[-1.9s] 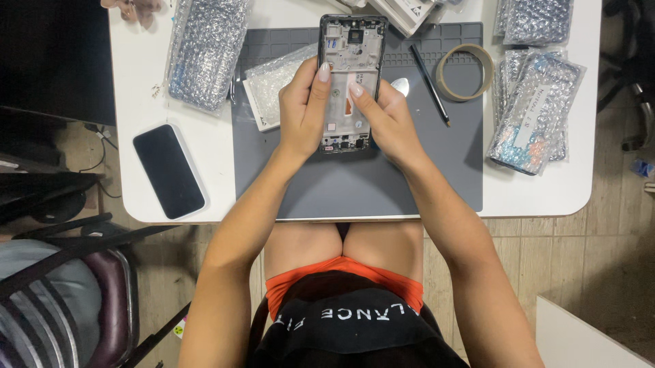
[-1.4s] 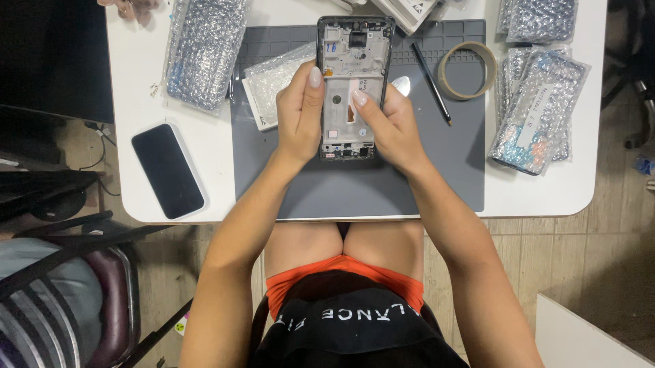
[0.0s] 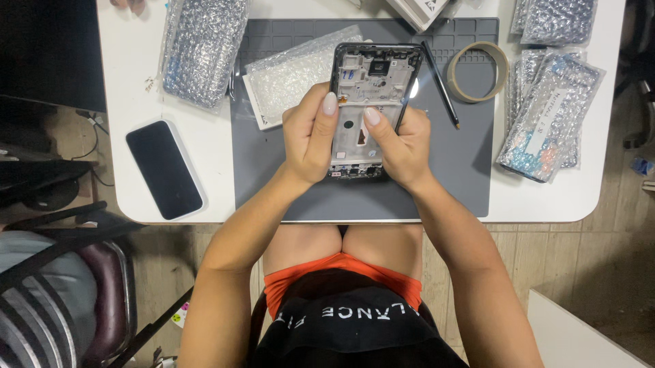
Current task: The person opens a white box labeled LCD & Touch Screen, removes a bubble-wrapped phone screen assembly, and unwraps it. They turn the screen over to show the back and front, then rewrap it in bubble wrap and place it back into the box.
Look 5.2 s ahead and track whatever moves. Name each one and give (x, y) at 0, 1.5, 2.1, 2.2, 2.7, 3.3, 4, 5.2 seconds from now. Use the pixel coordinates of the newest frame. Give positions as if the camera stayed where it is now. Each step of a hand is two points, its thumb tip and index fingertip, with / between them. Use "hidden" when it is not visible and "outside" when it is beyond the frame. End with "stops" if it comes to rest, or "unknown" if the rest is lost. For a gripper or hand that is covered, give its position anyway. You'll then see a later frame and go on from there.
cracked phone screen assembly: (368, 110) (372, 124) (375, 124) (373, 123) (362, 135) (373, 159) (368, 152) (355, 129)
left hand: (323, 99)/(354, 97) (334, 116)/(358, 111) (338, 118)/(363, 111) (336, 117)/(360, 110) (323, 104)/(335, 124) (343, 118)/(342, 147) (342, 103)/(328, 139) (326, 92)/(321, 129)
right hand: (369, 111)/(369, 138) (367, 126)/(369, 144) (362, 127)/(368, 145) (361, 125)/(366, 144) (357, 136)/(365, 163) (367, 167)/(384, 187) (368, 167)/(372, 181) (365, 127)/(365, 149)

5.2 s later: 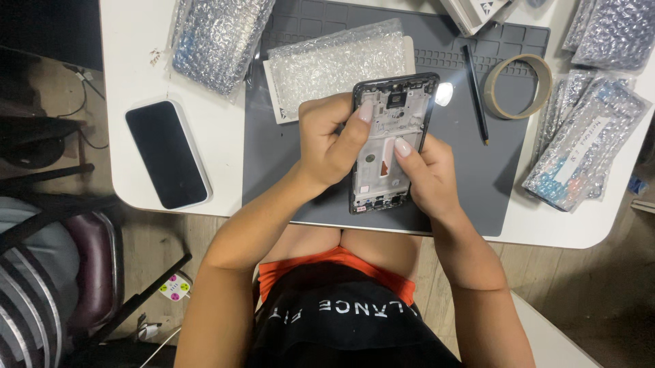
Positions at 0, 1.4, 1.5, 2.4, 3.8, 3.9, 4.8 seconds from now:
cracked phone screen assembly: (389, 143) (421, 124) (423, 127) (443, 138) (416, 127) (416, 127) (425, 120)
clear bubble wrap sleeve: (338, 67) (338, 67) (338, 67) (338, 67) (338, 67) (346, 68) (268, 29)
white LCD & Touch Screen box: (340, 79) (340, 79) (340, 79) (340, 79) (340, 79) (342, 77) (334, 58)
left hand: (367, 102)/(353, 140) (390, 80)/(383, 58) (386, 78)/(389, 56) (393, 83)/(402, 82) (360, 115)/(351, 34) (357, 117)/(350, 35) (306, 30)/(297, 25)
right hand: (398, 140)/(392, 161) (460, 90)/(407, 75) (462, 89)/(400, 73) (492, 118)/(393, 98) (451, 117)/(435, 85) (451, 117)/(435, 83) (475, 100)/(439, 77)

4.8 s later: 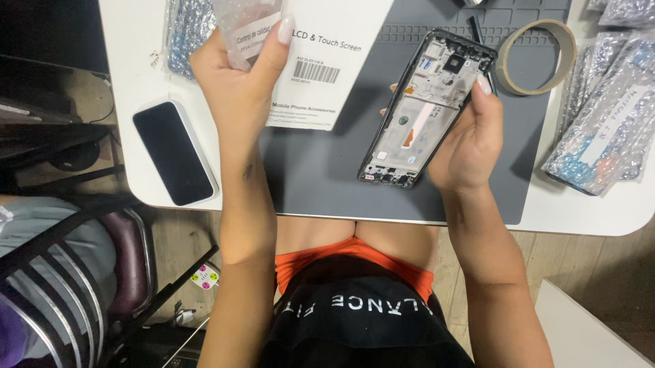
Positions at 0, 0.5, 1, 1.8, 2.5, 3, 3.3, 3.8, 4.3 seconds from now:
cracked phone screen assembly: (425, 108) (425, 112) (435, 108) (440, 108) (443, 108) (445, 113) (508, 146) (477, 121) (431, 100)
clear bubble wrap sleeve: (251, 26) (274, 28) (293, 33) (306, 41) (372, 33) (356, 82) (339, 82) (331, 107) (331, 107)
white LCD & Touch Screen box: (322, 49) (350, 57) (368, 64) (373, 67) (364, 76) (360, 79) (344, 81) (332, 108) (332, 108)
left hand: (286, 24)/(279, 19) (306, 28)/(307, 16) (323, 41)/(329, 35) (341, 59)/(340, 39) (352, 82)/(346, 20) (349, 121)/(350, 58) (329, 123)/(331, 63) (440, 171)/(433, 117) (401, 130)/(414, 124)
right hand: (478, 84)/(438, 60) (476, 84)/(440, 58) (489, 82)/(464, 47) (490, 82)/(471, 47) (507, 86)/(479, 53) (526, 82)/(494, 48) (522, 94)/(484, 119) (475, 71)/(465, 83) (519, 60)/(511, 20)

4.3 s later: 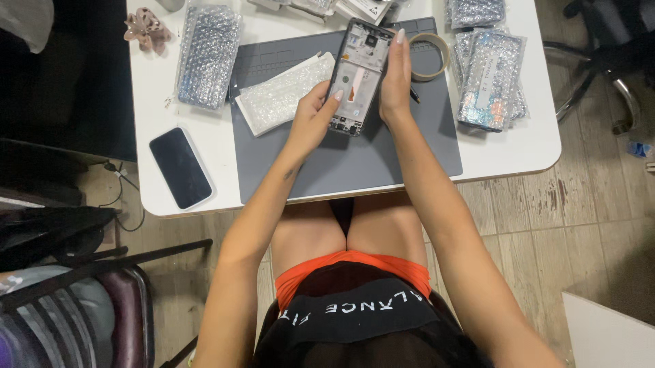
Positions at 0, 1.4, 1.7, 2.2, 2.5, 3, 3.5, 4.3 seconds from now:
cracked phone screen assembly: (358, 78) (364, 185) (373, 152) (356, 142) (357, 150) (335, 153) (339, 163) (339, 166)
left hand: (341, 94)/(350, 92) (326, 169)/(351, 171) (346, 167)/(349, 148) (357, 149)/(362, 146) (331, 158)/(332, 158) (347, 164)/(337, 145) (306, 180)/(301, 175) (285, 156)/(289, 158)
right hand: (401, 38)/(397, 29) (383, 177)/(400, 162) (378, 154)/(391, 155) (362, 153)/(375, 147) (364, 159)/(376, 155) (348, 167)/(351, 161) (363, 173)/(376, 165) (373, 180)/(378, 165)

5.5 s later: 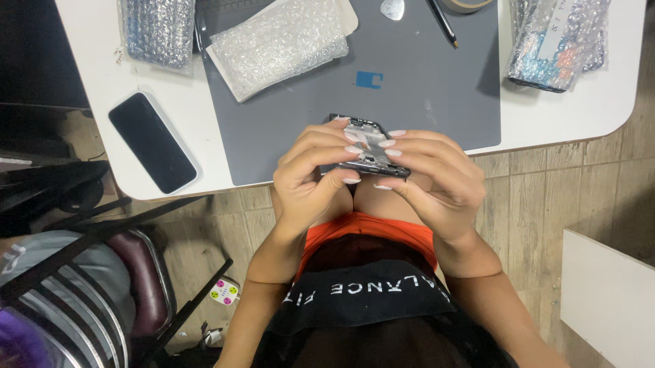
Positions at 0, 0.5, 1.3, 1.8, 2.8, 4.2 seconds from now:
cracked phone screen assembly: (365, 147) (358, 139) (397, 60) (397, 24) outside outside
clear bubble wrap sleeve: (279, 44) (279, 44) (279, 44) (279, 44) outside (291, 26)
left hand: (363, 178)/(357, 156) (362, 188)/(355, 180) (359, 159)/(363, 148) (322, 81)/(296, 25) (343, 32)/outside (368, 51)/outside
right hand: (373, 178)/(388, 156) (400, 156)/(410, 133) (412, 113)/(429, 76) (425, 77)/(443, 38) outside outside

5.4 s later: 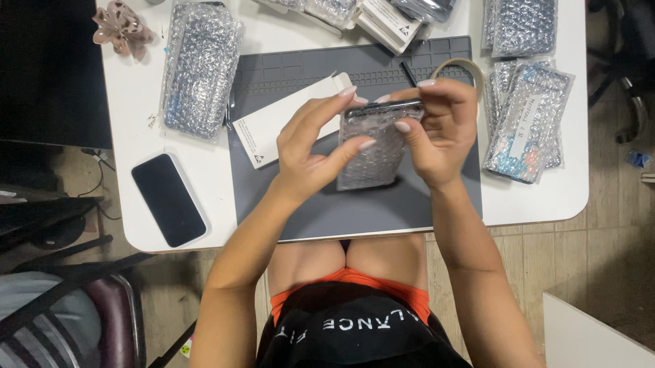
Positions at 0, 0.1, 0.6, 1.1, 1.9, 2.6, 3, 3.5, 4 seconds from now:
cracked phone screen assembly: (376, 143) (376, 140) (365, 144) (392, 153) (368, 186) (373, 125) (374, 127) (360, 128) (418, 66)
clear bubble wrap sleeve: (374, 147) (376, 144) (365, 147) (392, 157) (369, 191) (373, 129) (374, 131) (358, 134) (414, 67)
left hand: (374, 138)/(350, 90) (363, 133)/(353, 106) (341, 128)/(334, 111) (365, 154)/(365, 111) (344, 165)/(346, 151) (365, 136)/(364, 115) (370, 143)/(361, 118) (349, 121)/(338, 102) (343, 140)/(304, 62)
right hand: (397, 120)/(425, 85) (396, 116)/(425, 81) (393, 135)/(405, 95) (412, 93)/(410, 74) (400, 158)/(385, 130) (406, 105)/(397, 83) (402, 105)/(381, 115) (364, 134)/(367, 100) (469, 65)/(498, 13)

